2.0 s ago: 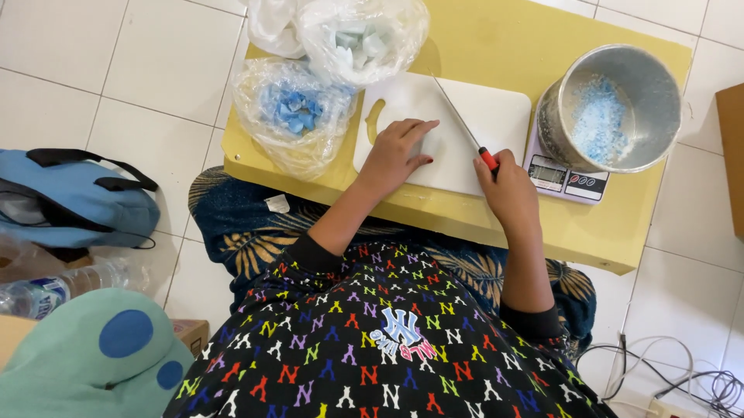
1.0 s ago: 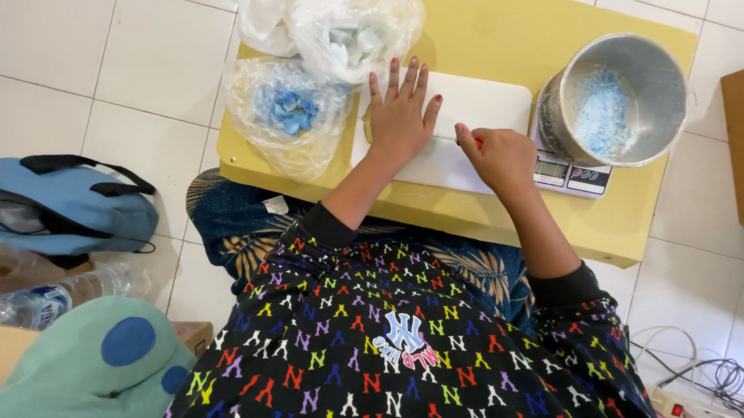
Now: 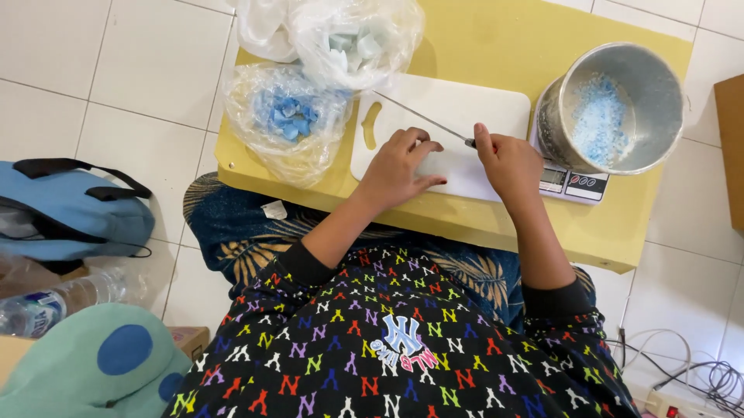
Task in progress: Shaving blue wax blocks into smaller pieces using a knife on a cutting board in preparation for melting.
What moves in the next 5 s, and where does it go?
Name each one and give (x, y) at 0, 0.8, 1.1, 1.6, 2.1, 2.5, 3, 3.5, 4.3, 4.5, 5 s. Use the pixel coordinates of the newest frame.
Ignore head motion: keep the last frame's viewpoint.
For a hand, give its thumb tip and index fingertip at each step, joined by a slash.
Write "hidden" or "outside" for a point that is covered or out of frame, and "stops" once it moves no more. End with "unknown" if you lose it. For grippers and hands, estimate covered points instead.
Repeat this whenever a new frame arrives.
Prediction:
knife with red and black handle: (453, 132) (462, 123) (450, 134) (449, 134) (446, 137) (441, 143) (440, 144) (442, 148) (441, 146) (440, 155) (438, 152)
pale whitish-blue wax piece: (425, 163) (431, 145) stops
left hand: (446, 180)/(439, 148) (420, 139)/(440, 145) (434, 94)/(452, 61) (437, 92)/(432, 58) (432, 94)/(431, 63) (422, 102)/(412, 68) (418, 105)/(411, 68) (421, 111)/(409, 76) stops
right hand: (477, 130)/(489, 166) (489, 120)/(484, 163) (468, 124)/(488, 164) (466, 123)/(474, 157) (465, 124)/(478, 164) (457, 128)/(468, 159) (460, 130)/(475, 161) (462, 134)/(467, 162) (463, 130)/(466, 157) (462, 139)/(465, 163) (459, 138)/(466, 166)

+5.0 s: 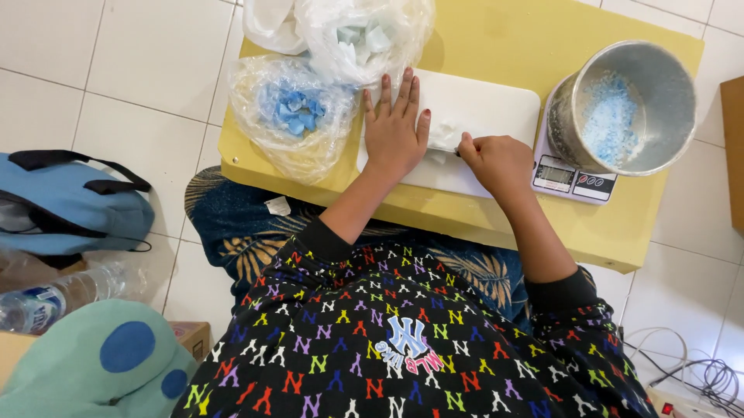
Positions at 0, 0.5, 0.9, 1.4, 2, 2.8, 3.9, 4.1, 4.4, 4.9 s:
left hand: (428, 113)/(415, 77) (433, 116)/(420, 78) (429, 113)/(419, 76) (434, 107)/(424, 69) (428, 109)/(421, 74) (435, 111)/(425, 71) (434, 117)/(423, 81) (434, 116)/(425, 80) (440, 99)/(431, 60) (437, 99)/(429, 64)
right hand: (468, 137)/(474, 166) (473, 144)/(471, 166) (469, 141)/(476, 177) (476, 137)/(477, 168) (469, 139)/(481, 176) (473, 143)/(474, 174) (471, 147)/(479, 184) (471, 147)/(470, 177) (477, 135)/(482, 175) (475, 133)/(483, 169)

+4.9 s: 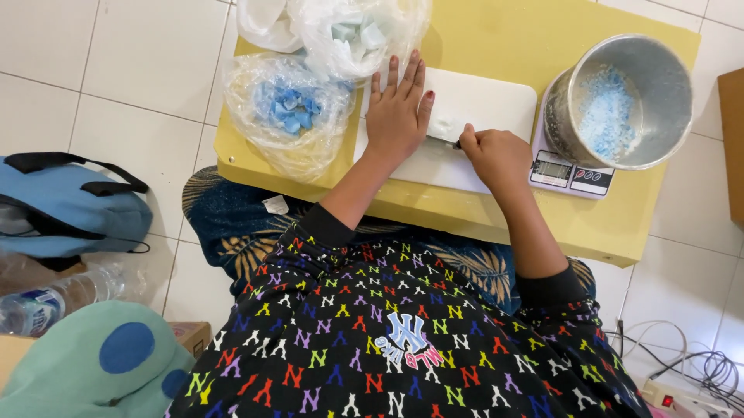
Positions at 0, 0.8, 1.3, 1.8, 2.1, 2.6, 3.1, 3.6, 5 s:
left hand: (432, 95)/(422, 60) (431, 96)/(420, 59) (432, 108)/(421, 69) (436, 98)/(425, 58) (435, 108)/(421, 70) (428, 92)/(415, 57) (435, 102)/(426, 65) (426, 102)/(414, 64) (444, 102)/(440, 60)

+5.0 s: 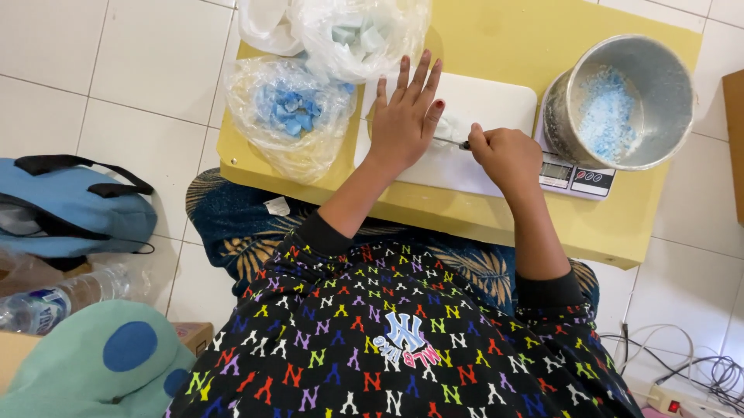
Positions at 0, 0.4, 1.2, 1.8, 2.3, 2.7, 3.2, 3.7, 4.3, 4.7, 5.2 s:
knife with red and black handle: (450, 142) (446, 142) (438, 141) (439, 138) (442, 130) (446, 127) (443, 139) (451, 134) (445, 149) stops
blue wax piece: hidden hidden hidden (299, 117) (398, 135) (411, 145) (424, 147) (430, 149) (437, 149) stops
left hand: (442, 103)/(439, 62) (439, 105)/(436, 68) (317, 94)/(327, 98) (312, 136)/(303, 103) (415, 139)/(404, 127) (417, 153)/(410, 139) (430, 155)/(421, 144) (435, 155)/(426, 145) (436, 111)/(426, 72) (431, 109)/(421, 75) (438, 117)/(427, 79)
right hand: (477, 127)/(483, 166) (472, 129)/(483, 166) (470, 131)/(482, 166) (470, 135)/(475, 166) (471, 125)/(474, 163) (471, 122)/(473, 165) (458, 141)/(465, 169) (468, 137)/(472, 160) (459, 135)/(470, 167) stops

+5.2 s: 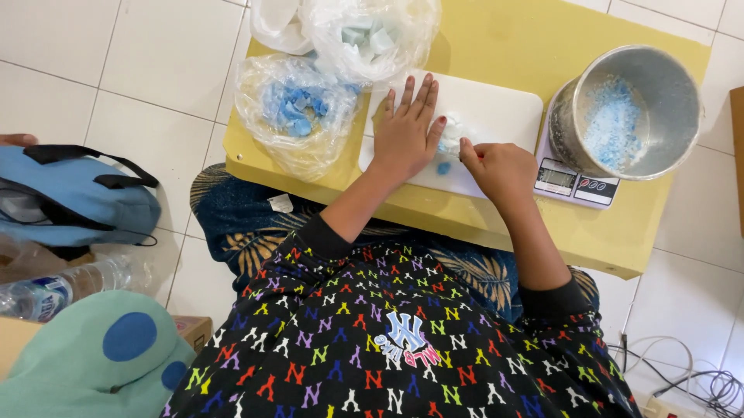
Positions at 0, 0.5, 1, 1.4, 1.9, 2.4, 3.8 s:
right hand: (464, 142)/(471, 172) (466, 145)/(469, 175) (470, 145)/(469, 173) (461, 142)/(470, 173) (473, 146)/(486, 182) (472, 143)/(481, 176) (468, 142)/(476, 179)

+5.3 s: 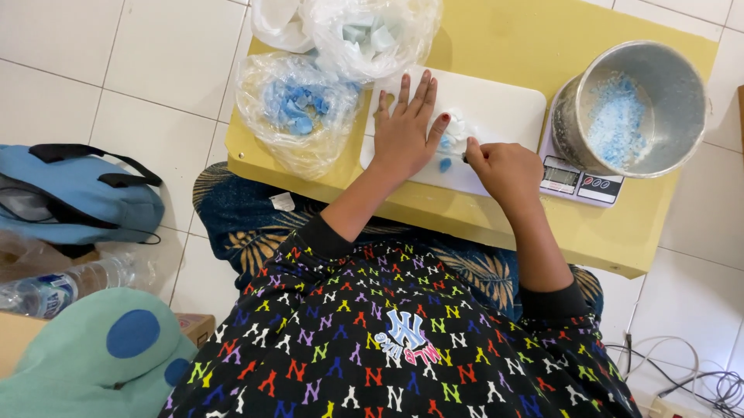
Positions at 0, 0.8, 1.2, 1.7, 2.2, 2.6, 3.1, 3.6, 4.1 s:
left hand: (448, 117)/(436, 82) (445, 124)/(439, 81) (442, 123)/(429, 84) (438, 122)/(426, 90) (440, 123)/(429, 93) (442, 128)/(432, 98) (443, 125)/(433, 93) (442, 128)/(432, 92) (442, 117)/(431, 80)
right hand: (469, 143)/(484, 178) (468, 149)/(468, 175) (466, 145)/(475, 178) (467, 146)/(475, 176) (463, 150)/(478, 180) (466, 155)/(482, 188) (465, 153)/(474, 181) (470, 152)/(472, 186) (472, 146)/(473, 177)

